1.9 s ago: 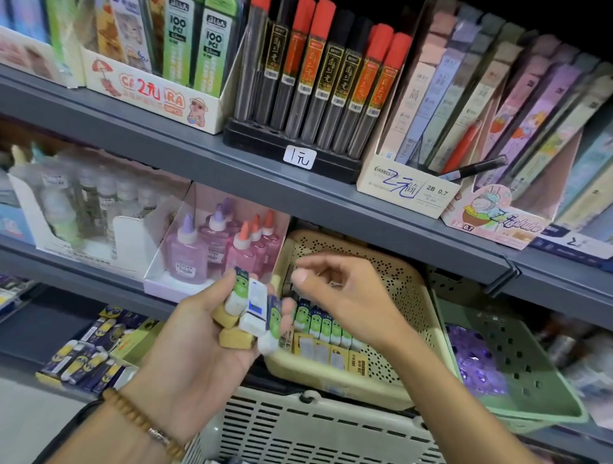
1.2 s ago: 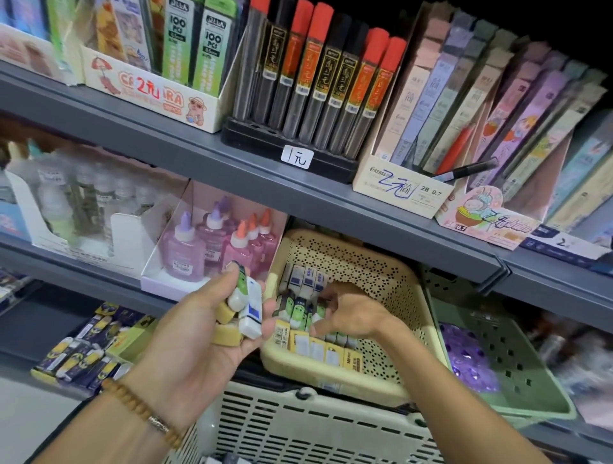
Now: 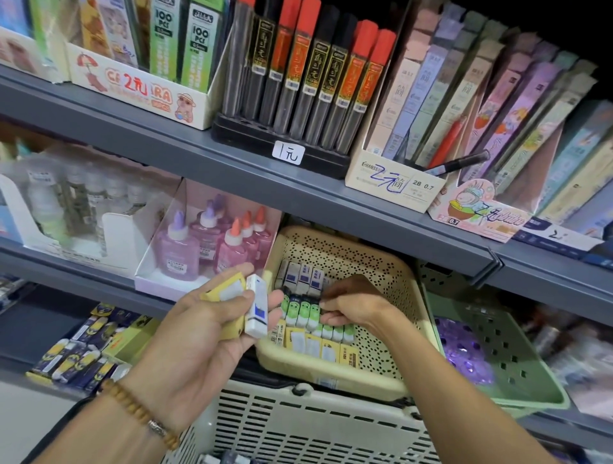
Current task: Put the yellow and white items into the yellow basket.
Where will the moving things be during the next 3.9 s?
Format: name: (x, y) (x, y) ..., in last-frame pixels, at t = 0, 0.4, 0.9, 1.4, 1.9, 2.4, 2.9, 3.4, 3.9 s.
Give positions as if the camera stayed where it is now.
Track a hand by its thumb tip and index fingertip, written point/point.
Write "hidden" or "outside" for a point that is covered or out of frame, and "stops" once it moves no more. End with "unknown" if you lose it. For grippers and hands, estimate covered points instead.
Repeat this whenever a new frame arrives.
white eraser with blue label: (256, 306) (263, 303) (343, 283) hidden hidden hidden hidden hidden hidden
small bunch of yellow erasers: (228, 302) (233, 300) (240, 316) (242, 316) (264, 304) (337, 298) (320, 336) (327, 347) hidden
left hand: (255, 297)/(262, 269) (264, 299)/(276, 282) (249, 281)/(263, 281) (255, 279)/(262, 272) (249, 268)/(280, 275) (297, 307)/(300, 293) (295, 382)/(297, 367) (296, 369)/(295, 359) outside/(265, 451)
right hand: (321, 306)/(319, 298) (253, 327)/(251, 288) (359, 274)/(349, 273) (298, 267)/(299, 268) (255, 338)/(276, 294) (322, 323)/(324, 301) (310, 353)/(311, 333) (328, 330)/(322, 337) (378, 458)/outside

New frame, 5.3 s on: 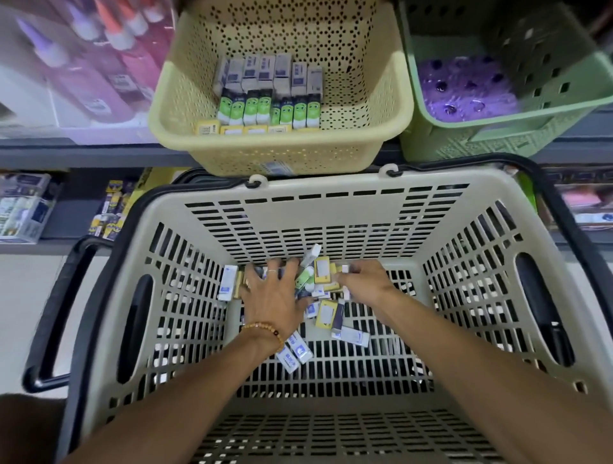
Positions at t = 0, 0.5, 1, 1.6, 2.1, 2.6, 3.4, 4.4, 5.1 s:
handful of assorted erasers: (268, 276) (272, 274) (289, 275) (222, 249) (123, 171) (66, 143) (97, 131) (80, 122) hidden
yellow eraser with white label: (323, 269) (323, 269) (348, 270) (272, 178) (306, 116) (217, 102) (212, 111) hidden hidden
white eraser with blue label: hidden hidden (361, 287) (309, 205) (335, 127) (270, 116) (306, 74) hidden hidden
pair of white erasers: hidden hidden hidden hidden hidden hidden hidden (113, 113) (200, 50)
yellow eraser with white label: hidden hidden hidden (228, 201) (104, 104) (28, 77) (63, 67) (34, 58) hidden
left hand: (310, 296)/(294, 263) (304, 311)/(304, 267) (290, 297)/(293, 269) (256, 244)/(247, 196) (122, 145)/(166, 105) (58, 108)/(126, 92) (95, 92)/(129, 81) (102, 74)/(82, 60) unknown
right hand: (336, 277)/(335, 280) (336, 283)/(332, 267) (351, 273)/(345, 261) (278, 176)/(269, 162) (317, 114)/(315, 118) (249, 98)/(244, 106) (318, 65)/(300, 56) (106, 129)/(97, 76) (220, 13)/(195, 27)

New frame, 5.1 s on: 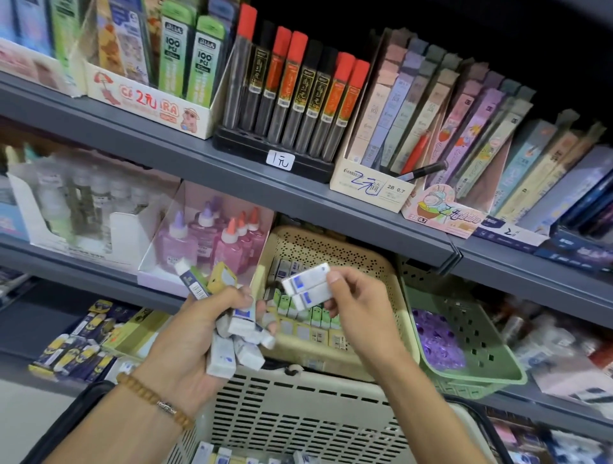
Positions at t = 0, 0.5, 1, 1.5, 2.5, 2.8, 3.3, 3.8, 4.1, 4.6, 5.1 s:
handful of assorted erasers: hidden hidden (229, 316) (235, 318) (233, 317) (234, 320) (236, 321) (235, 319) (234, 318) (228, 310) (226, 302)
pair of white erasers: (309, 286) (291, 266) hidden hidden hidden hidden hidden hidden hidden hidden hidden
pair of white erasers: hidden hidden (245, 313) (260, 328) (342, 279) (312, 267) (347, 287) (338, 289) hidden hidden hidden
pair of white erasers: hidden hidden hidden hidden hidden hidden hidden hidden (236, 356) (231, 340) (246, 332)
yellow eraser with white label: hidden hidden (222, 272) (230, 273) (229, 275) (232, 276) (236, 278) (235, 276) (234, 274) (217, 269) (211, 275)
right hand: (329, 273)/(313, 276) (291, 252)/(292, 258) (269, 279)/(273, 277) (251, 337)/(250, 308) (353, 275)/(345, 270) (321, 259)/(311, 255) (352, 278)/(334, 270) (339, 281)/(336, 279) (310, 270)/(306, 269) (279, 298)/(281, 289) (256, 334)/(244, 322)

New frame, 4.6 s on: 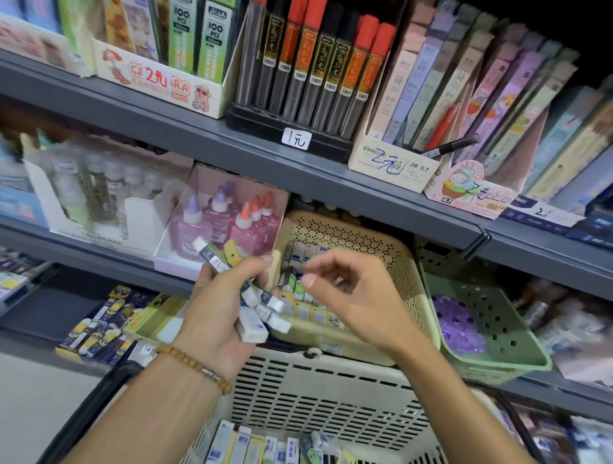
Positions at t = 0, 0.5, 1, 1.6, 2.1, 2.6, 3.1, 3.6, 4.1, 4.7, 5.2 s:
handful of assorted erasers: (246, 295) (244, 287) (266, 276) (283, 286) (274, 298) (261, 301) (270, 313) (275, 314) (267, 281) (261, 312) (262, 288)
pair of white erasers: (251, 324) (266, 316) (354, 263) (343, 262) hidden hidden hidden hidden hidden hidden hidden
yellow eraser with white label: (235, 253) (228, 259) (280, 273) (296, 285) (311, 265) (305, 308) hidden hidden hidden hidden hidden
pair of green and white erasers: hidden hidden hidden hidden hidden hidden (288, 270) (342, 266) (318, 294) (350, 274) (343, 295)
left hand: (277, 259)/(254, 257) (272, 256)/(247, 257) (305, 309)/(295, 266) (322, 318)/(312, 261) (317, 288)/(313, 280) (281, 260)/(298, 267) (296, 269)/(309, 285) (296, 300)/(303, 288) (282, 274)/(282, 268) (276, 275)/(287, 267) (276, 279)/(276, 243)
right hand: (297, 282)/(299, 273) (276, 318)/(264, 306) (357, 249)/(355, 257) (341, 242)/(342, 249) (319, 257)/(315, 256) (308, 303)/(304, 306) (285, 270)/(284, 261) (335, 259)/(333, 237) (316, 290)/(312, 276) (358, 261)/(353, 263) (334, 288)/(333, 280)

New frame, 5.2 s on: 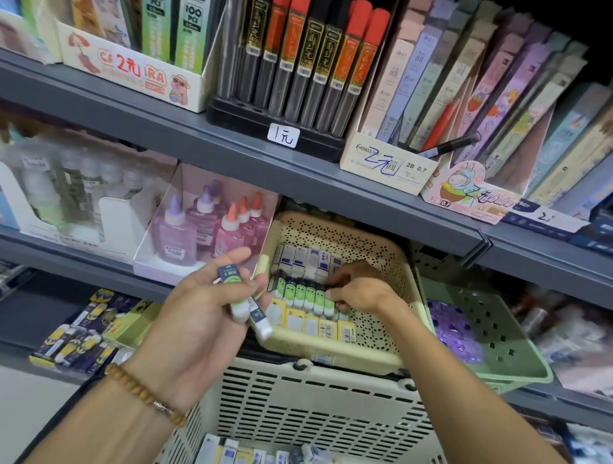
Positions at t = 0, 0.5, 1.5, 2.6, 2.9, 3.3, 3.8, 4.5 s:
handful of assorted erasers: (242, 299) (241, 296) (291, 297) (339, 302) stops
left hand: (259, 289)/(261, 248) (253, 276)/(251, 252) (283, 288)/(300, 283) (324, 334)/(315, 334) (322, 329)/(317, 328) (290, 415)/(299, 398) outside/(245, 441) outside/(225, 446)
right hand: (326, 294)/(325, 286) (254, 324)/(257, 313) (300, 288)/(292, 272) (336, 302)/(336, 288) (352, 280)/(348, 278) (411, 372)/(400, 375) (334, 463)/(339, 461) outside/(309, 444)

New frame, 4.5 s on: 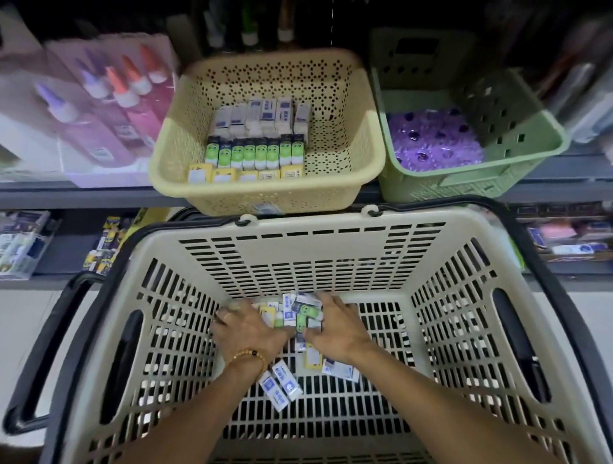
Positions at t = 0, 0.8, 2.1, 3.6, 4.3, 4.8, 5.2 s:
handful of white and green erasers: (295, 314) (295, 329) (291, 323) (106, 166) (99, 164) (65, 152) (82, 153)
white eraser with blue label: hidden hidden hidden (299, 103) (312, 103) (234, 112) hidden
left hand: (297, 325)/(241, 304) (294, 344)/(281, 310) (297, 295)/(316, 311) (96, 150)/(120, 112) (96, 146)/(113, 110) (51, 131)/(78, 94) (71, 126)/(82, 96)
right hand: (302, 328)/(314, 290) (313, 352)/(306, 306) (298, 350)/(282, 296) (310, 91)/(301, 97) (307, 95)/(295, 76) (236, 95)/(240, 90) (94, 113)/(106, 120)

